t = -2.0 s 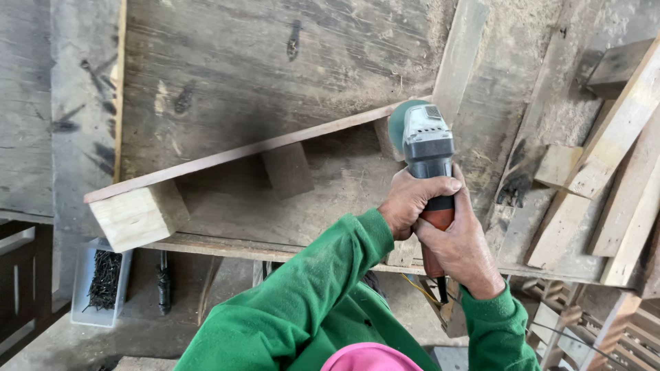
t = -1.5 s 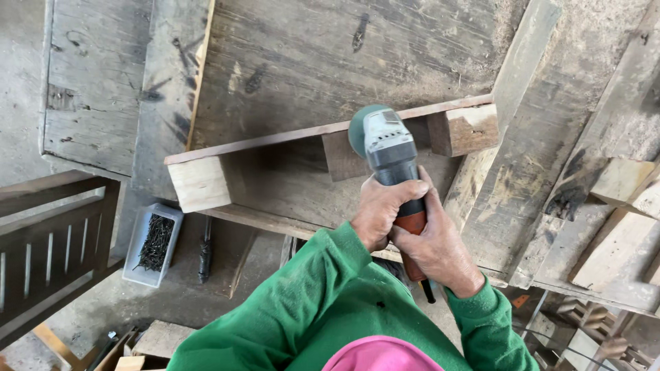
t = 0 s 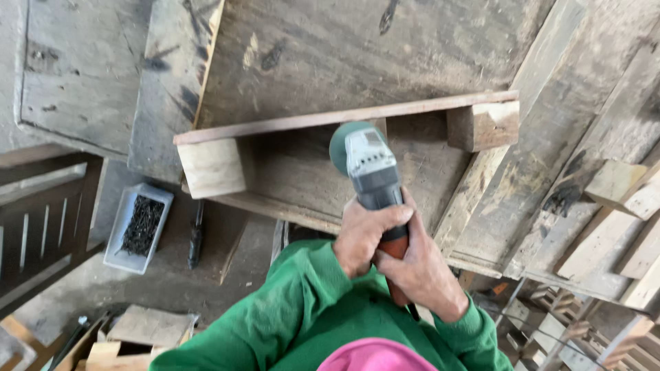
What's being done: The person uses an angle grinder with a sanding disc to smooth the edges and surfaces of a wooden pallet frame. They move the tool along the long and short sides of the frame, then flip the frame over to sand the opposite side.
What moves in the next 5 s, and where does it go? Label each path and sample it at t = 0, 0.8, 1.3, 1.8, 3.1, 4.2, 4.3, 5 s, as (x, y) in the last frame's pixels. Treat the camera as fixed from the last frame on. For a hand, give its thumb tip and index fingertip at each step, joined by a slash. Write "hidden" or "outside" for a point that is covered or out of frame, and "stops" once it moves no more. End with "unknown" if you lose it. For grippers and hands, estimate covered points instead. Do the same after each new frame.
angle grinder with green sanding disc: (378, 193) (404, 210) (412, 183) (400, 200) (430, 168) (392, 216) (394, 219) (410, 233)
left hand: (407, 221)/(403, 209) (429, 214)/(423, 199) (442, 211)/(436, 200) (430, 206)/(425, 195) (458, 183)/(450, 168) (420, 230)/(414, 216) (420, 234)/(414, 219) (438, 249)/(430, 234)
right hand: (382, 263)/(407, 199) (396, 258)/(423, 190) (412, 251)/(437, 187) (410, 255)/(422, 180) (430, 226)/(454, 161) (400, 272)/(418, 203) (402, 276)/(418, 207) (413, 283)/(430, 218)

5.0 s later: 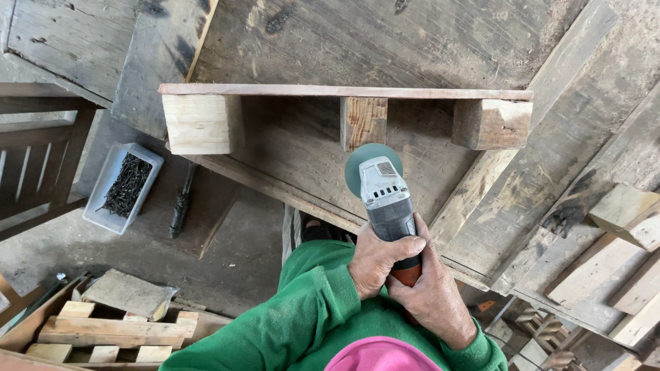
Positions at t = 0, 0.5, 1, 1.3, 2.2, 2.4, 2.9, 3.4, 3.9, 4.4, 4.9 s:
angle grinder with green sanding disc: (394, 224) (399, 223) (372, 200) (374, 187) (372, 189) (369, 165) (384, 186) (392, 166) (395, 190) (399, 185) (397, 204)
left hand: (420, 244)/(416, 228) (422, 243)/(419, 227) (399, 223)/(397, 210) (399, 207)/(397, 195) (400, 190)/(395, 175) (396, 189)/(395, 183) (410, 197)/(406, 181) (416, 201)/(413, 190) (423, 203)/(420, 189) (424, 216)/(423, 205) (423, 218)/(420, 201)
right hand: (388, 276)/(419, 211) (391, 274)/(425, 214) (373, 266)/(405, 199) (373, 253)/(404, 185) (368, 241)/(399, 169) (370, 236)/(402, 172) (379, 244)/(412, 170) (386, 242)/(421, 180) (384, 245)/(420, 178) (392, 255)/(426, 191) (392, 264)/(426, 192)

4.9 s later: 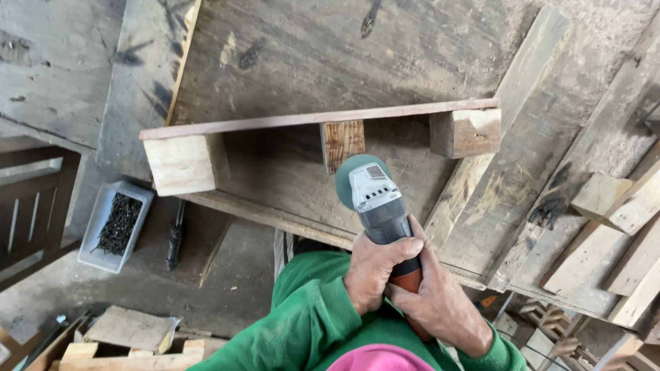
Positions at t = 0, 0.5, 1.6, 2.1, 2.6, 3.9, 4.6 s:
angle grinder with green sanding disc: (388, 225) (389, 205) (408, 224) (376, 227) (376, 234) (390, 222) (383, 220)
left hand: (414, 236)/(409, 219) (417, 237)/(416, 225) (438, 241)/(432, 228) (404, 243)/(395, 228) (403, 249)/(393, 228) (416, 238)/(407, 219) (412, 236)/(407, 220)
right hand: (391, 282)/(414, 209) (396, 276)/(420, 206) (410, 278)/(430, 213) (387, 285)/(398, 214) (384, 287)/(400, 218) (392, 279)/(416, 205) (389, 275)/(407, 202)

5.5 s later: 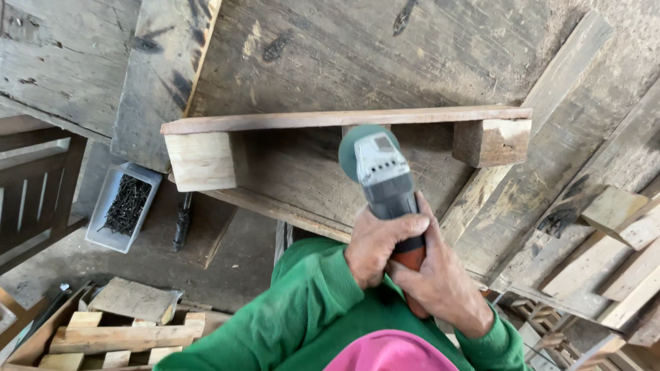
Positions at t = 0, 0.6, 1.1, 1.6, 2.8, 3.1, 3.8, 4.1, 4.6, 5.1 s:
angle grinder with green sanding disc: (393, 200) (389, 196) (427, 195) (494, 192) (491, 233) (490, 243) (493, 231) (503, 239) (517, 243) (536, 240)
left hand: (421, 227)/(418, 214) (418, 217)/(414, 205) (458, 214)/(450, 203) (523, 214)/(512, 201) (521, 257)/(504, 230) (516, 268)/(505, 244) (519, 253)/(508, 236) (533, 260)/(524, 245) (548, 263)/(537, 247) (569, 262)/(553, 243)
right hand: (396, 269)/(421, 195) (397, 263)/(418, 183) (427, 257)/(453, 186) (485, 248)/(517, 189) (477, 282)/(505, 230) (467, 290)/(502, 239) (483, 282)/(515, 226) (493, 287)/(522, 229) (508, 289)/(535, 234) (525, 284)/(553, 233)

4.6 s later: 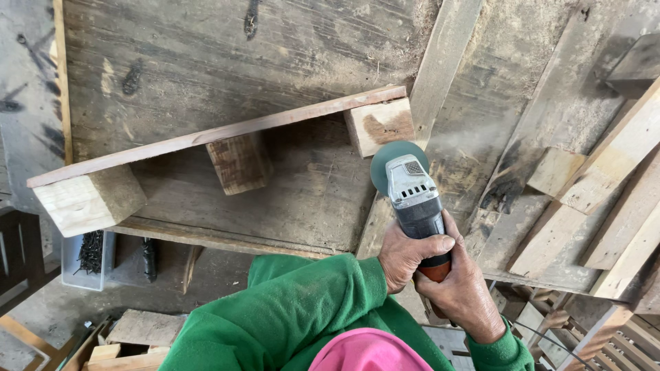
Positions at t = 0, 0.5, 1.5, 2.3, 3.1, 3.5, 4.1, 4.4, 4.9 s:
angle grinder with green sanding disc: (423, 223) (440, 217) (401, 208) (421, 212) (416, 211) (411, 207) (400, 216) (404, 215) (425, 223)
left hand: (449, 242)/(444, 224) (469, 238)/(460, 217) (431, 229)/(423, 209) (449, 233)/(440, 216) (446, 228)/(436, 206) (439, 237)/(437, 222) (429, 233)/(425, 222) (435, 232)/(426, 217) (454, 232)/(448, 214)
right hand: (417, 275)/(447, 210) (431, 268)/(463, 205) (398, 269)/(422, 198) (416, 271)/(445, 198) (409, 265)/(439, 191) (408, 270)/(437, 208) (403, 276)/(425, 202) (406, 273)/(431, 199) (414, 267)/(446, 204)

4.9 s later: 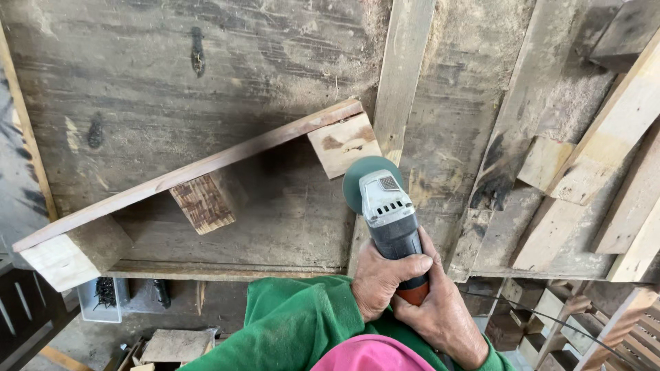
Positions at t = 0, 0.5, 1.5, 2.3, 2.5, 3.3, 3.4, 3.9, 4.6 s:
angle grinder with green sanding disc: (397, 240) (406, 213) (402, 227) (386, 227) (389, 236) (359, 224) (363, 228) (364, 211) (372, 242)
left hand: (424, 250)/(419, 228) (435, 238)/(430, 219) (431, 247)/(427, 229) (414, 243)/(411, 227) (418, 255)/(417, 240) (381, 238)/(373, 211) (383, 242)/(375, 217) (386, 230)/(380, 208) (395, 257)/(393, 238)
right hand: (390, 287)/(419, 217) (405, 276)/(434, 199) (402, 286)/(426, 208) (388, 284)/(413, 206) (389, 289)/(421, 221) (370, 281)/(387, 202) (374, 285)/(388, 206) (370, 271)/(397, 198) (375, 296)/(398, 218)

